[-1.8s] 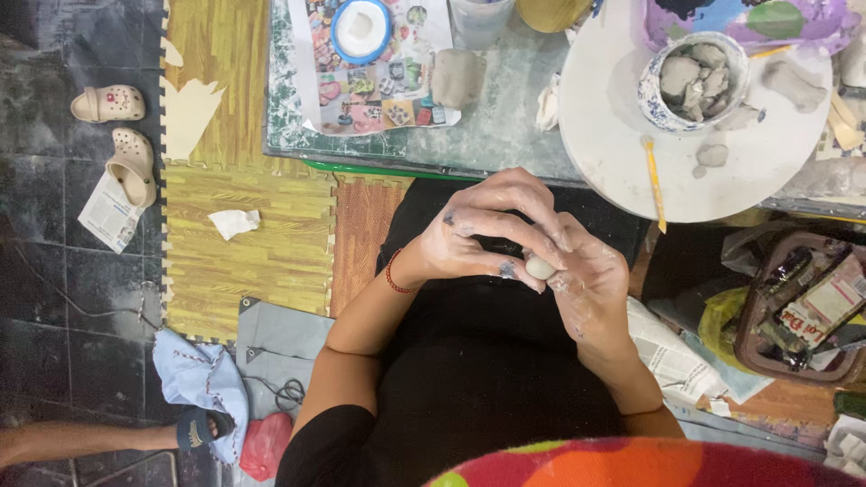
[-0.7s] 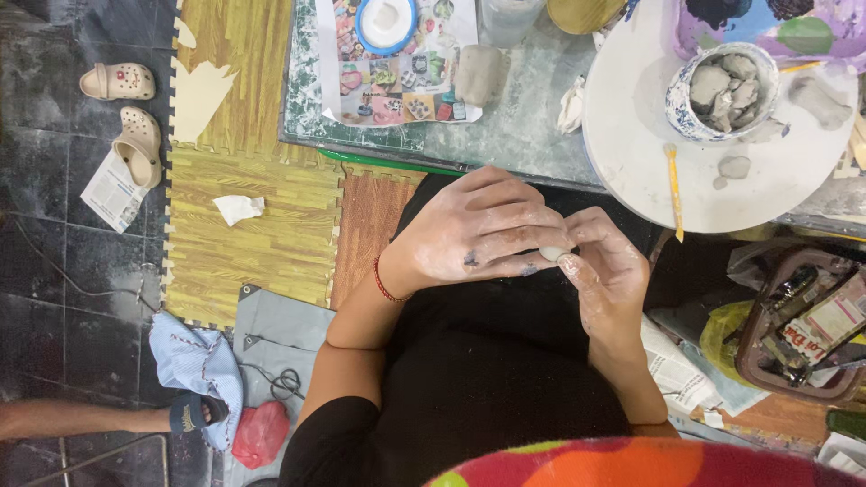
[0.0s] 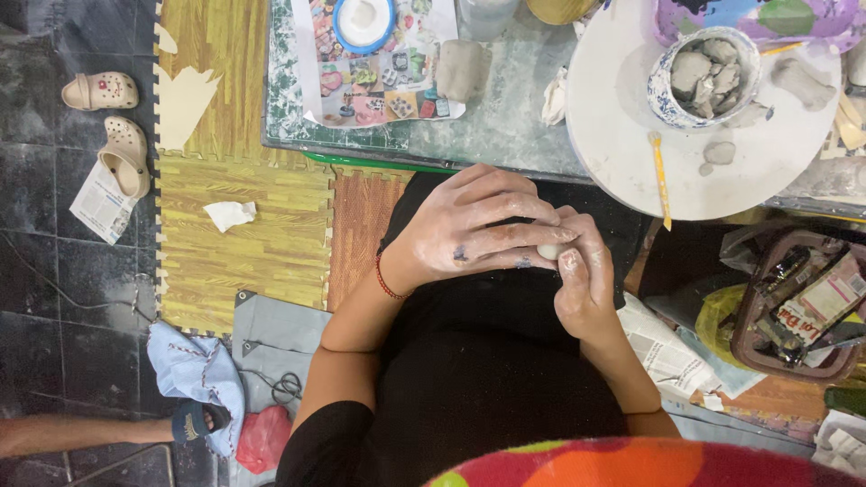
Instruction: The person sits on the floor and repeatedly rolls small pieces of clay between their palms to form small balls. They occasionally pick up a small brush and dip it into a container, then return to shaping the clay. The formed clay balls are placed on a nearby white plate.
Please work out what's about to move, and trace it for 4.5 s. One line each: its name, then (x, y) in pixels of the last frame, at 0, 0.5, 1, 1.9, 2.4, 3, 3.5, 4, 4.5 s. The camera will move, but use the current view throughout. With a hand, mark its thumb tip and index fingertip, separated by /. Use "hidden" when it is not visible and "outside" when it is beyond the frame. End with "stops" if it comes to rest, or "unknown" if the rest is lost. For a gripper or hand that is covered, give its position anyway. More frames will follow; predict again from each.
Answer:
small gray clay ball: (551, 249) (564, 248) (571, 252) (551, 225) (563, 227) (543, 216) (525, 188) stops
blue-handled paintbrush: hidden hidden hidden hidden hidden outside outside outside (654, 181)
left hand: (540, 270)/(567, 234) (573, 256)/(556, 233) (576, 243)/(566, 243) (561, 205)/(552, 245) (569, 204)/(556, 241) (556, 211)/(531, 227) (519, 175)/(543, 192) (526, 191)/(546, 188) (517, 203)/(549, 177)
right hand: (567, 250)/(546, 240) (572, 255)/(566, 240) (568, 247)/(574, 243) (647, 185)/(636, 190) (621, 165)/(644, 143) (657, 116)/(666, 112) outside outside (808, 231)/(858, 213)

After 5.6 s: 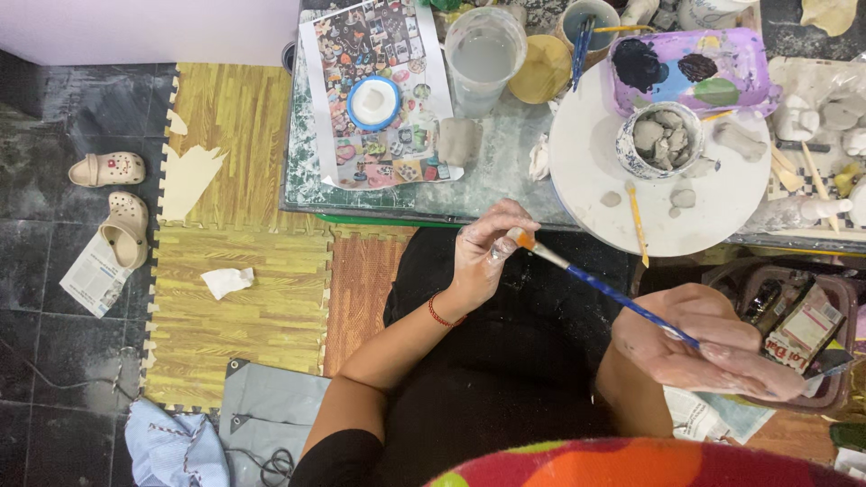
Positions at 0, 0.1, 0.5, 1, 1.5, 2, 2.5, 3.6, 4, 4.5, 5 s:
small gray clay ball: (514, 237) (513, 235) (513, 234) (504, 231) (543, 224) (542, 232) hidden hidden hidden hidden (519, 249)
blue-handled paintbrush: (609, 291) (601, 288) (613, 284) (511, 80) (505, 68) stops
left hand: (509, 249)/(532, 229) (507, 246)/(531, 227) (511, 245)/(530, 224) (501, 238)/(513, 226) (533, 222)/(544, 182) (528, 181)/(580, 167) (493, 225)/(526, 151) (523, 236)/(529, 146) (504, 218)/(539, 152) (512, 192)/(563, 159) (506, 183)/(556, 161)
right hand: (694, 358)/(760, 382) (689, 338)/(730, 375) (703, 335)/(785, 360) (534, 107)/(554, 72) (533, 235)/(546, 207) (566, 228)/(585, 158) (509, 275)/(538, 172) (539, 321)/(605, 238) (523, 246)/(548, 163) (521, 288)/(559, 203) (557, 251)/(566, 242)

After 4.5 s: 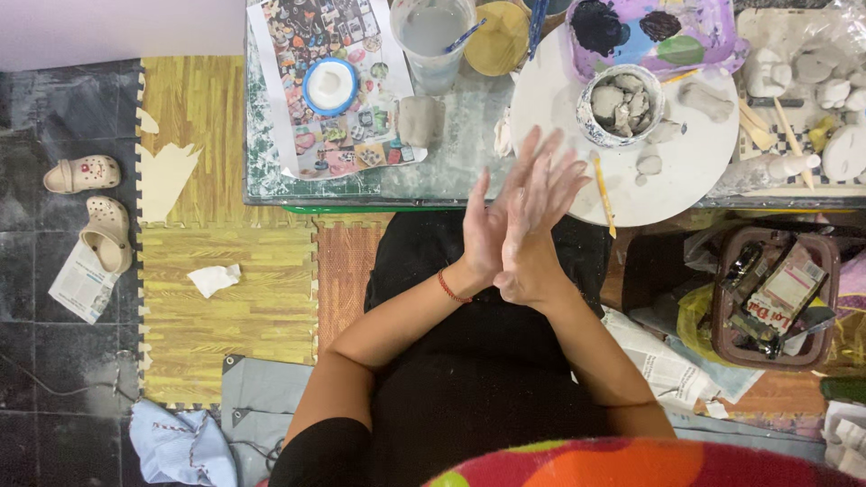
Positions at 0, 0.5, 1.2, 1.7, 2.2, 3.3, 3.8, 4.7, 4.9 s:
small gray clay ball: hidden (499, 231) (540, 235) (552, 233) (501, 226) hidden (560, 163) stops
small oval gray clay piece: (580, 168) (580, 168) (580, 168) (580, 168) hidden hidden (574, 169) (596, 215) (579, 226)
left hand: (483, 173)/(536, 134) (478, 164)/(529, 136) (527, 200)/(558, 180) (538, 230)/(559, 195) (497, 169)/(547, 143) (495, 194)/(542, 168) (520, 183)/(536, 161) (559, 222)/(583, 198) (565, 255)/(579, 220)
right hand: (498, 272)/(530, 181) (535, 230)/(544, 220) (528, 239)/(552, 226) (538, 235)/(561, 226) (532, 257)/(542, 185) (496, 227)/(527, 131) (572, 196)/(588, 177) (581, 217)/(585, 215) (575, 234)/(579, 227)

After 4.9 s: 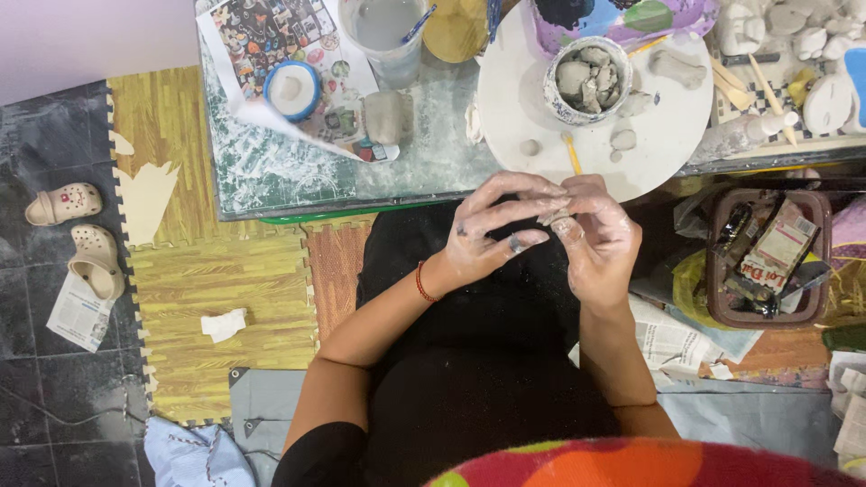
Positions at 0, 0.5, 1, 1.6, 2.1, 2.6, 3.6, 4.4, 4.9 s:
small oval gray clay piece: (556, 212) (534, 214) (557, 229) (546, 234) (546, 222) (544, 219) (551, 225) (566, 236) (555, 230)
left hand: (545, 244)/(557, 206) (529, 221)/(532, 206) (547, 248)/(563, 219) (538, 235)/(548, 226) (537, 222)/(565, 216) (540, 218)/(556, 210) (539, 220)/(571, 223) (554, 226)/(571, 231) (544, 223)/(569, 225)
right hand: (555, 220)/(559, 212) (540, 230)/(539, 218) (551, 228)/(575, 219) (545, 248)/(581, 211) (559, 219)/(562, 204) (545, 229)/(553, 194) (550, 227)/(569, 214) (588, 249)/(582, 210) (541, 234)/(563, 216)

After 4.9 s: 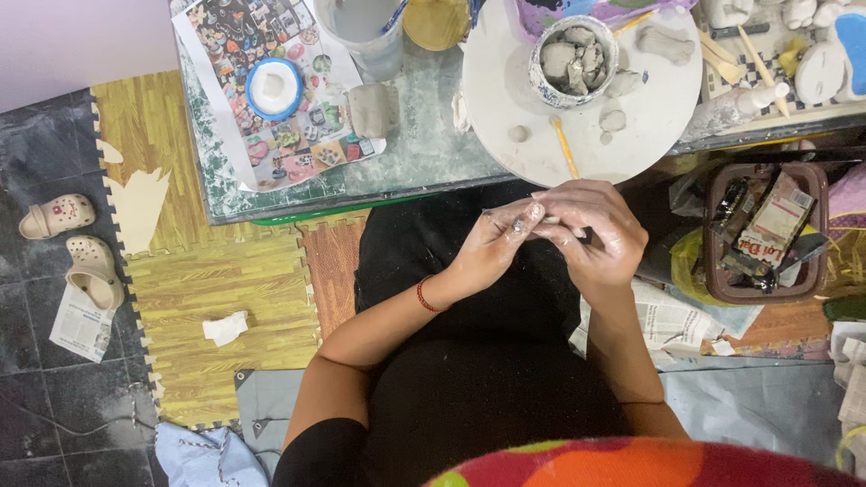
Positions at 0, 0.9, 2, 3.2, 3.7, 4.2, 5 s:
small oval gray clay piece: (545, 219) (553, 231) (559, 230) (549, 225) (499, 221) hidden hidden
left hand: (535, 212)/(561, 214) (545, 227)/(566, 232) (553, 231)/(564, 210) (533, 209)/(571, 182) (490, 169)/(530, 133) (454, 142)/(534, 86) (429, 142)/(494, 91)
right hand: (531, 224)/(552, 205) (549, 240)/(572, 211) (567, 221)/(547, 227) (562, 206)/(542, 207) (495, 247)/(500, 190) (418, 274)/(413, 184) (422, 280)/(410, 186)

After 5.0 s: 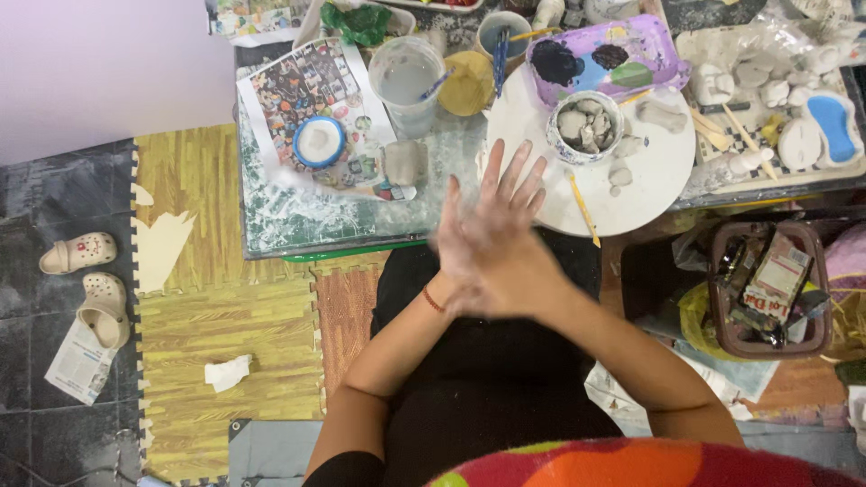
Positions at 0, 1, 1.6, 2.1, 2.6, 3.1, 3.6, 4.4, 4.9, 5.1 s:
small oval gray clay piece: hidden hidden (509, 258) (533, 255) (517, 278) (530, 279) (622, 264) (571, 276) stops
left hand: (451, 183)/(505, 146) (461, 184)/(509, 150) (484, 190)/(548, 166) (492, 194)/(560, 172) (482, 195)/(544, 168) (490, 201)/(555, 177) (565, 278)/(579, 262) (573, 285)/(571, 263) stops
right hand: (438, 306)/(434, 217) (457, 322)/(437, 246) (510, 276)/(513, 240) (528, 276)/(537, 245) (518, 292)/(526, 271) (522, 291)/(535, 270) (625, 274)/(605, 254) (595, 279)/(551, 269) (602, 283)/(555, 263) (578, 286)/(569, 268)

